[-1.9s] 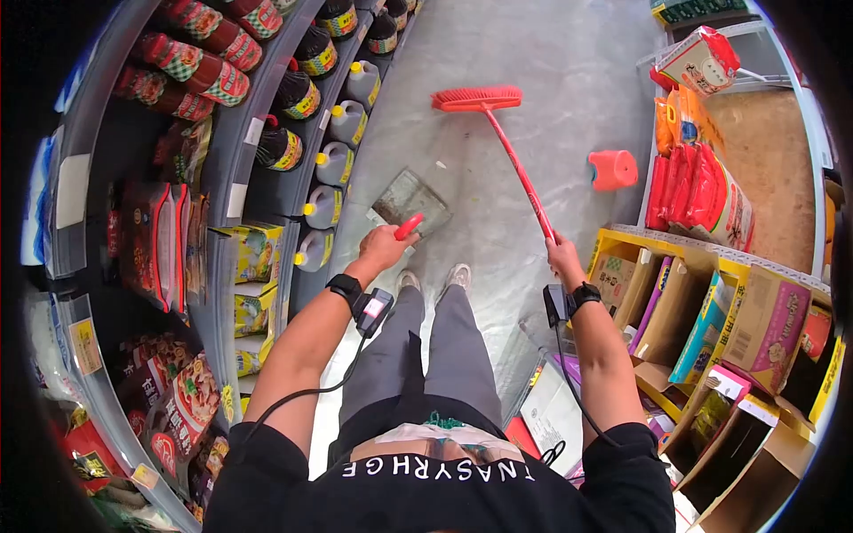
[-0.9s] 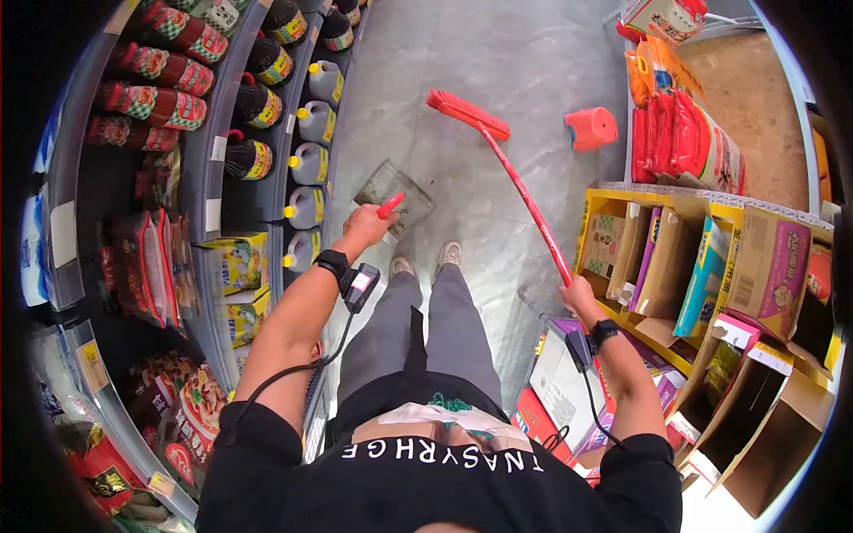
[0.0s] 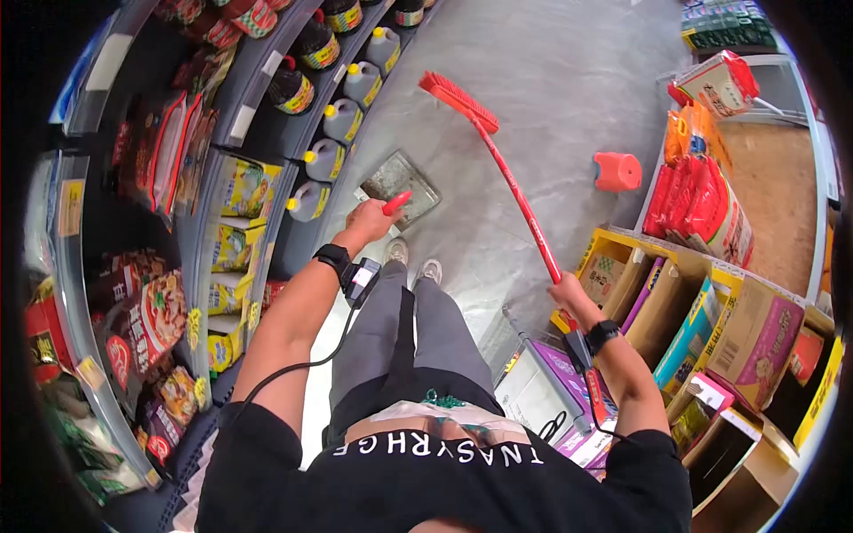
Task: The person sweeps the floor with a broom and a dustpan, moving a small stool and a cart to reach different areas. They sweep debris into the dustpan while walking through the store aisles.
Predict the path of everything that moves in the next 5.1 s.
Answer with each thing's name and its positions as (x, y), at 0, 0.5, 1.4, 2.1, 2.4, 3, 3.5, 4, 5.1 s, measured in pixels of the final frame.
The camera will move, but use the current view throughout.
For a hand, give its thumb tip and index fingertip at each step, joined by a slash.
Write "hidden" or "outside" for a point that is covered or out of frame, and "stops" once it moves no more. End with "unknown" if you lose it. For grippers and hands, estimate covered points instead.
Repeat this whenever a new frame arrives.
red broom: (508, 175) (454, 248) (523, 208) (448, 283) (448, 271) (461, 302) (457, 343) (399, 386) (363, 368)
metal dustpan with red handle: (400, 192) (391, 220) (377, 254) (357, 294) (349, 319) (352, 331) (340, 366) (324, 385) (304, 412)
left hand: (402, 215)/(388, 218) (388, 237)/(376, 241) (369, 287)/(360, 291) (350, 312)/(344, 310) (345, 330)/(339, 329) (339, 353)/(332, 350) (337, 378)/(329, 375) (324, 399)/(320, 395) (308, 422)/(305, 420)
right hand: (552, 292)/(554, 292) (555, 367)/(560, 358) (539, 307)/(546, 306) (491, 393)/(499, 389) (481, 363)/(488, 357) (501, 403)/(507, 397) (491, 425)/(495, 419) (459, 470)/(465, 462) (419, 433)/(422, 426)

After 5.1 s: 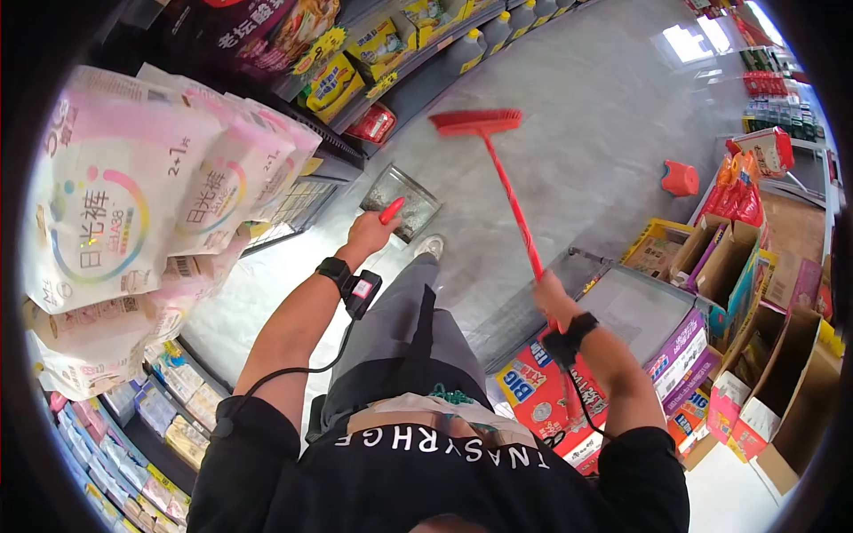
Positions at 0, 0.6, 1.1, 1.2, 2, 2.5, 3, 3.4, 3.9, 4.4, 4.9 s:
red broom: (505, 183) (510, 265) (418, 335) (414, 340) (376, 369) (383, 346) (379, 301) (344, 344) (373, 368) (327, 398) (314, 379)
metal dustpan with red handle: (400, 204) (374, 257) (340, 268) (338, 269) (301, 296) (291, 314) (278, 317) (273, 314) (266, 337) (259, 349) (236, 355)
left hand: (400, 220)/(385, 225) (361, 267)/(349, 265) (349, 283)/(338, 281) (339, 289)/(328, 287) (301, 321)/(294, 315) (288, 333)/(281, 328) (268, 337)/(264, 335) (271, 331)/(266, 330) (250, 348)/(245, 342) (249, 350)/(244, 347) (227, 360)/(225, 353)
right hand: (536, 294)/(540, 286) (513, 375)/(518, 373) (454, 449)/(462, 440) (447, 455)/(456, 447) (393, 471)/(402, 466) (405, 449)/(413, 442) (395, 398)/(402, 393) (396, 441)/(401, 433) (388, 457)/(397, 454) (348, 476)/(356, 472) (323, 449)/(331, 446)

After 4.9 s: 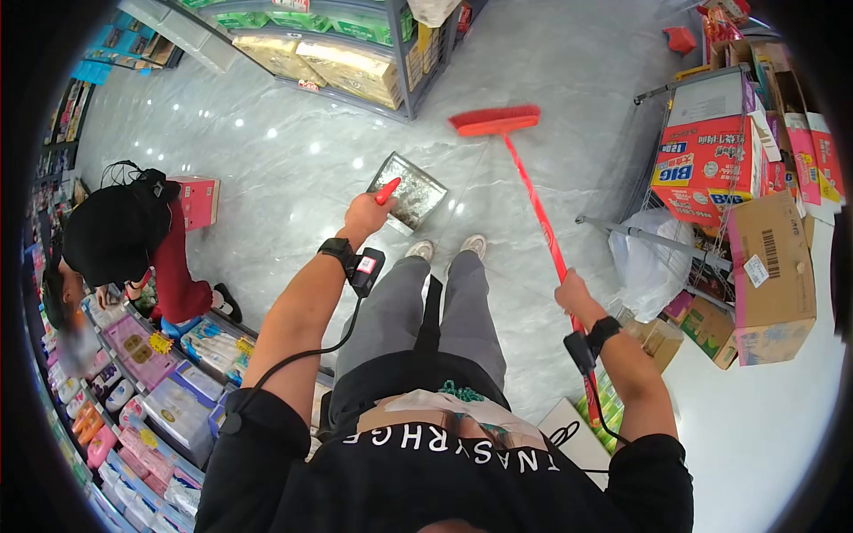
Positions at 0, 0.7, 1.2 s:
red broom: (528, 183) (551, 227) (478, 262)
metal dustpan with red handle: (407, 192) (380, 205) (385, 202)
left hand: (395, 202)/(382, 205) (372, 224)/(360, 226) (382, 217)/(365, 220)
right hand: (561, 288)/(567, 282) (555, 327)/(562, 325) (533, 384)/(539, 375)

